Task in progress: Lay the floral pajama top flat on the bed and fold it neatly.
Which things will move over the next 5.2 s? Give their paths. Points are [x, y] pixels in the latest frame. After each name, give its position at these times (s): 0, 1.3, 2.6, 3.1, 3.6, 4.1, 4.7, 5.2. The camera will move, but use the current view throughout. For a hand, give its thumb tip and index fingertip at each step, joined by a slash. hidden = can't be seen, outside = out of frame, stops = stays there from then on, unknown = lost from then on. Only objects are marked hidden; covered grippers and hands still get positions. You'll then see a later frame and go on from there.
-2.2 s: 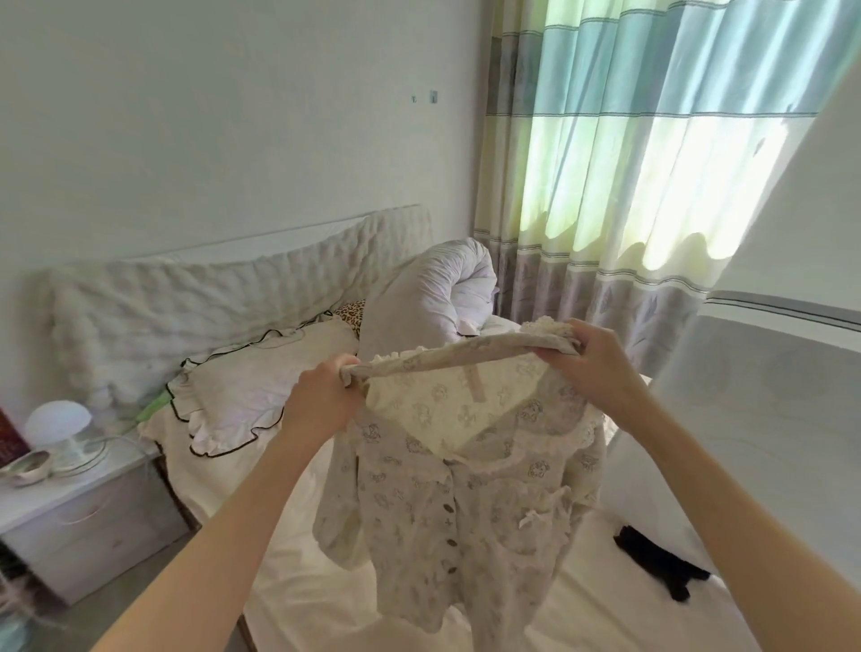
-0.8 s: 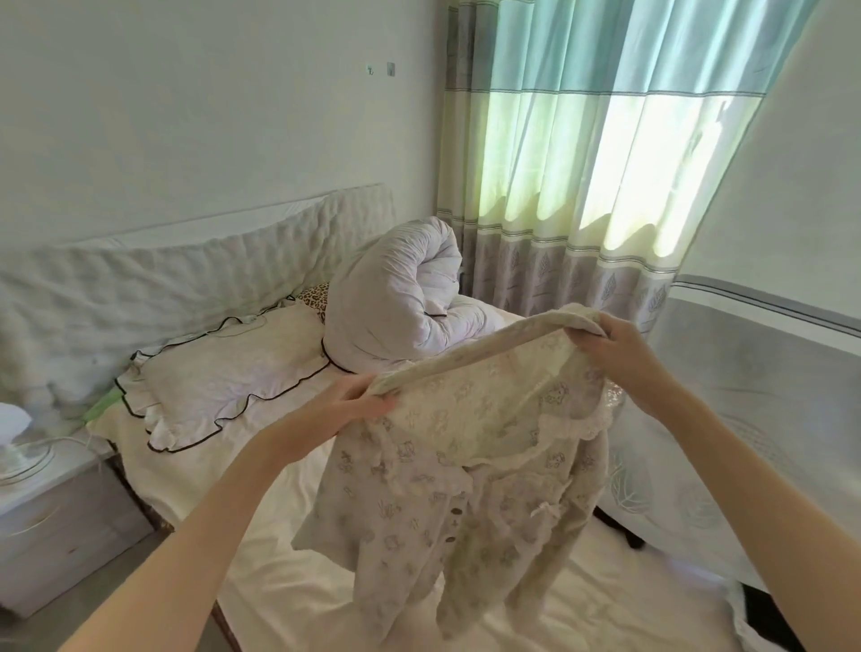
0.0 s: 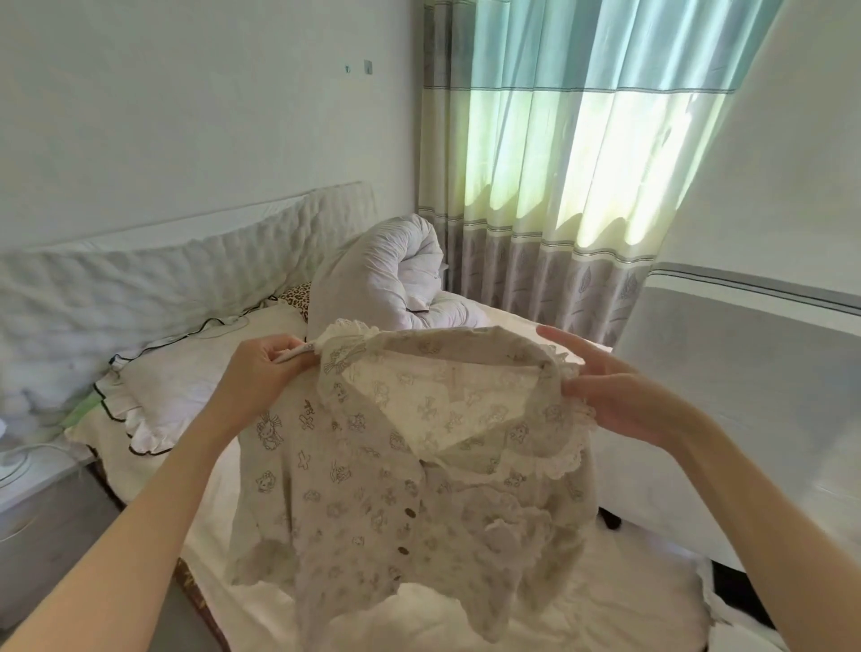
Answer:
floral pajama top: [424, 477] [462, 597] [385, 539] [386, 543] [389, 550] [332, 501] [386, 556] [393, 555]
left hand: [322, 348]/[322, 359] [286, 434]/[251, 477] [222, 552]/[223, 546] [248, 615]/[251, 611] [200, 620]/[193, 622] [209, 479]/[216, 485] [311, 548]/[309, 550] [314, 529]/[316, 533]
right hand: [551, 389]/[528, 334] [549, 396]/[597, 431] [355, 565]/[353, 544] [348, 546]/[351, 548] [301, 568]/[301, 544] [317, 512]/[320, 522] [416, 530]/[417, 531] [477, 558]/[482, 549]

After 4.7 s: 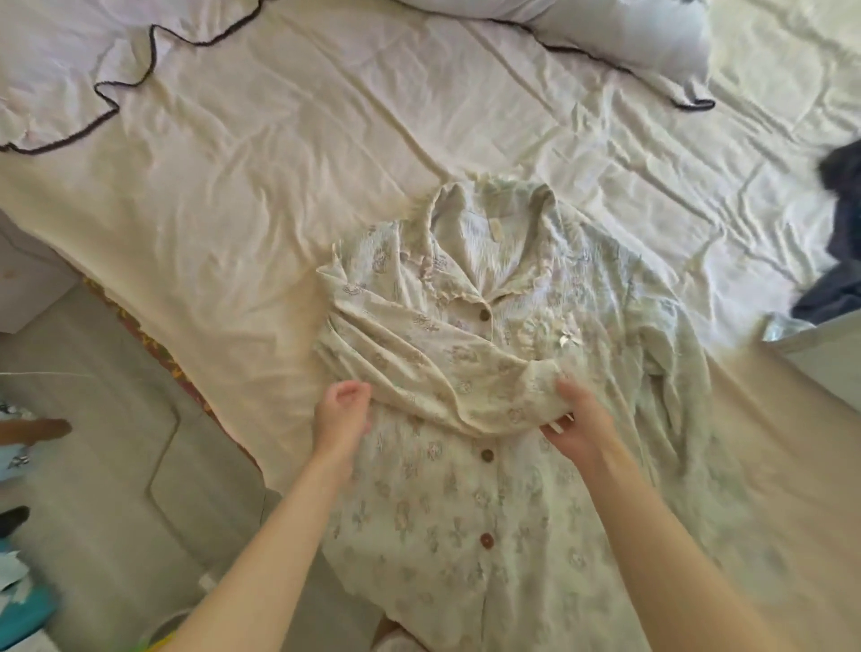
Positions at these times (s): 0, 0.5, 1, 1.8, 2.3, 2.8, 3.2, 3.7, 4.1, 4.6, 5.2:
floral pajama top: [498, 417] [504, 412] [504, 416] [502, 402] [507, 400] [487, 401] [472, 403] [526, 415] [550, 432] [511, 418] [496, 403]
left hand: [364, 383]/[361, 381] [366, 344]/[368, 342] [359, 367]/[360, 368] [343, 374]/[346, 369] [367, 350]/[355, 329] [518, 415]/[517, 370] [543, 467]/[553, 431] [733, 540]/[692, 511] [777, 499]/[790, 500] [434, 367]/[480, 361] [375, 248]/[412, 233]
right hand: [552, 380]/[552, 379] [666, 453]/[663, 425] [617, 395]/[639, 381] [409, 262]/[403, 259] [430, 267]/[428, 260] [664, 395]/[681, 393] [734, 479]/[736, 490] [751, 480]/[714, 491] [711, 479]/[645, 482] [633, 355]/[598, 354] [591, 332]/[558, 347]

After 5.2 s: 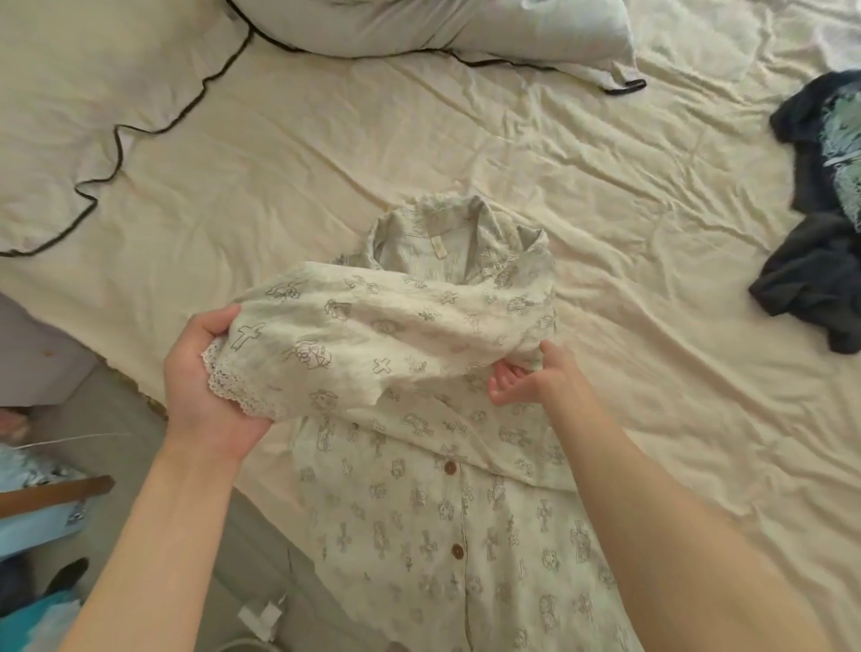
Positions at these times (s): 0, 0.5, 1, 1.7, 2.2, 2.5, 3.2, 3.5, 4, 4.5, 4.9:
floral pajama top: [444, 417] [452, 423] [453, 424] [455, 424] [454, 406] [450, 392] [453, 406] [453, 406] [456, 427] [456, 477] [441, 408]
left hand: [247, 304]/[277, 286] [260, 384]/[272, 389] [297, 470]/[305, 463] [301, 493]/[300, 475] [498, 278]/[505, 290] [525, 275]/[522, 288] [439, 479]/[447, 445] [323, 510]/[289, 474] [347, 624]/[341, 617] outside [209, 491]/[224, 495]
right hand: [533, 332]/[503, 352] [590, 325]/[573, 328] [572, 371]/[558, 366] [529, 433]/[539, 433] [524, 360]/[542, 319] [519, 366]/[540, 325] [493, 492]/[494, 450] [592, 559]/[611, 523] [626, 600]/[635, 603] outside [721, 430]/[700, 428]

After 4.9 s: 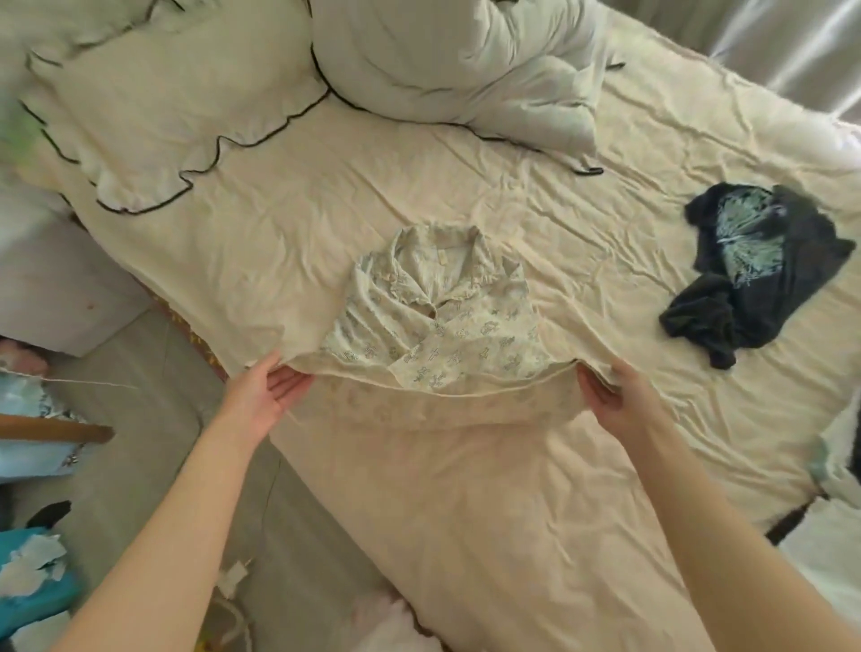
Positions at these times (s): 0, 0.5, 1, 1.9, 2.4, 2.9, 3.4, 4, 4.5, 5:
floral pajama top: [433, 336] [436, 303] [440, 313] [493, 365] [508, 373] [508, 374] [514, 438] [524, 370] [524, 370] [515, 378]
left hand: [282, 353]/[292, 356] [327, 276]/[325, 276] [341, 350]/[345, 367] [494, 386]/[500, 359] [460, 469]/[473, 419] [457, 447]/[489, 410] [451, 498]/[476, 484] [502, 386]/[506, 352] [495, 405]/[495, 374] [465, 381]/[453, 389]
right hand: [602, 360]/[593, 363] [550, 285]/[548, 289] [532, 361]/[528, 366] [561, 452]/[548, 451] [554, 440]/[577, 440] [556, 465]/[558, 462] [568, 539]/[572, 534] [545, 389]/[551, 370] [517, 396]/[524, 369] [507, 416]/[511, 385]

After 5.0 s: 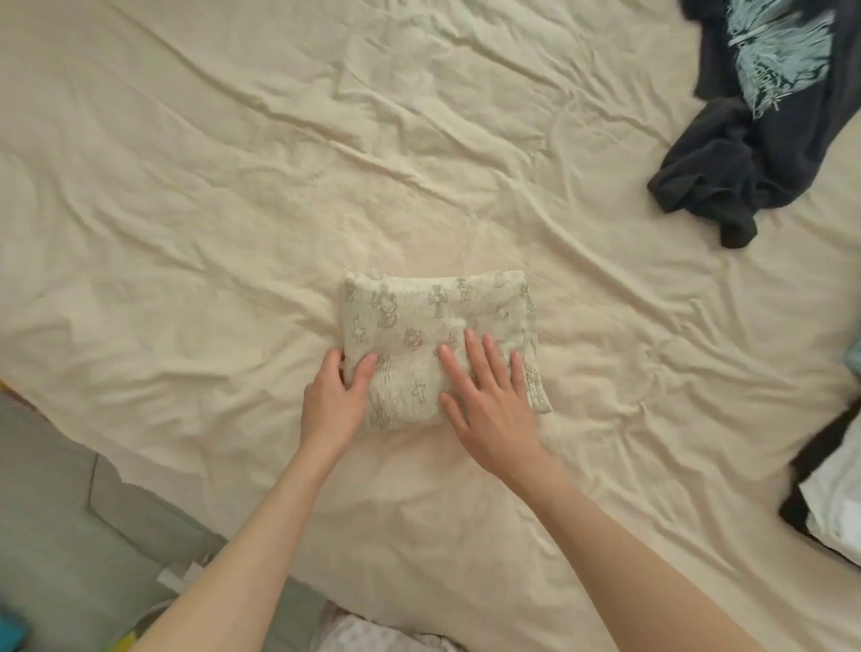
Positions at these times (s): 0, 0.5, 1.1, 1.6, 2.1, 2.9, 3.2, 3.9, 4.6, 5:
floral pajama top: [439, 347] [439, 347] [438, 432] outside outside outside outside outside outside outside
left hand: [372, 353]/[358, 367] [371, 331]/[371, 333] [344, 417]/[343, 397] outside outside outside outside outside outside [766, 309]/[702, 273]
right hand: [443, 391]/[443, 342] [520, 322]/[521, 343] [529, 420]/[528, 417] outside outside outside outside outside outside [791, 157]/[762, 135]

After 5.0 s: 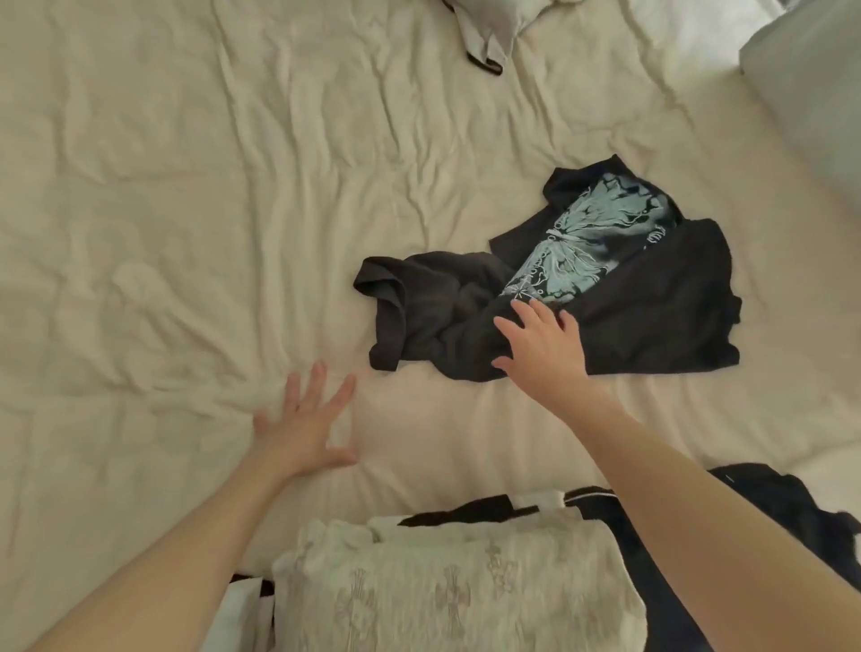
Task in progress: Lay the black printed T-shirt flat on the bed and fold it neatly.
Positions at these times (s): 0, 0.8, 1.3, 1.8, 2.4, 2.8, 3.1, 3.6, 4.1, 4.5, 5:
black printed T-shirt: [585, 282] [387, 355] hidden hidden hidden hidden outside outside outside outside outside
left hand: [359, 450]/[347, 368] [154, 271]/[144, 197] unknown
right hand: [495, 348]/[495, 313] [49, 60]/outside unknown

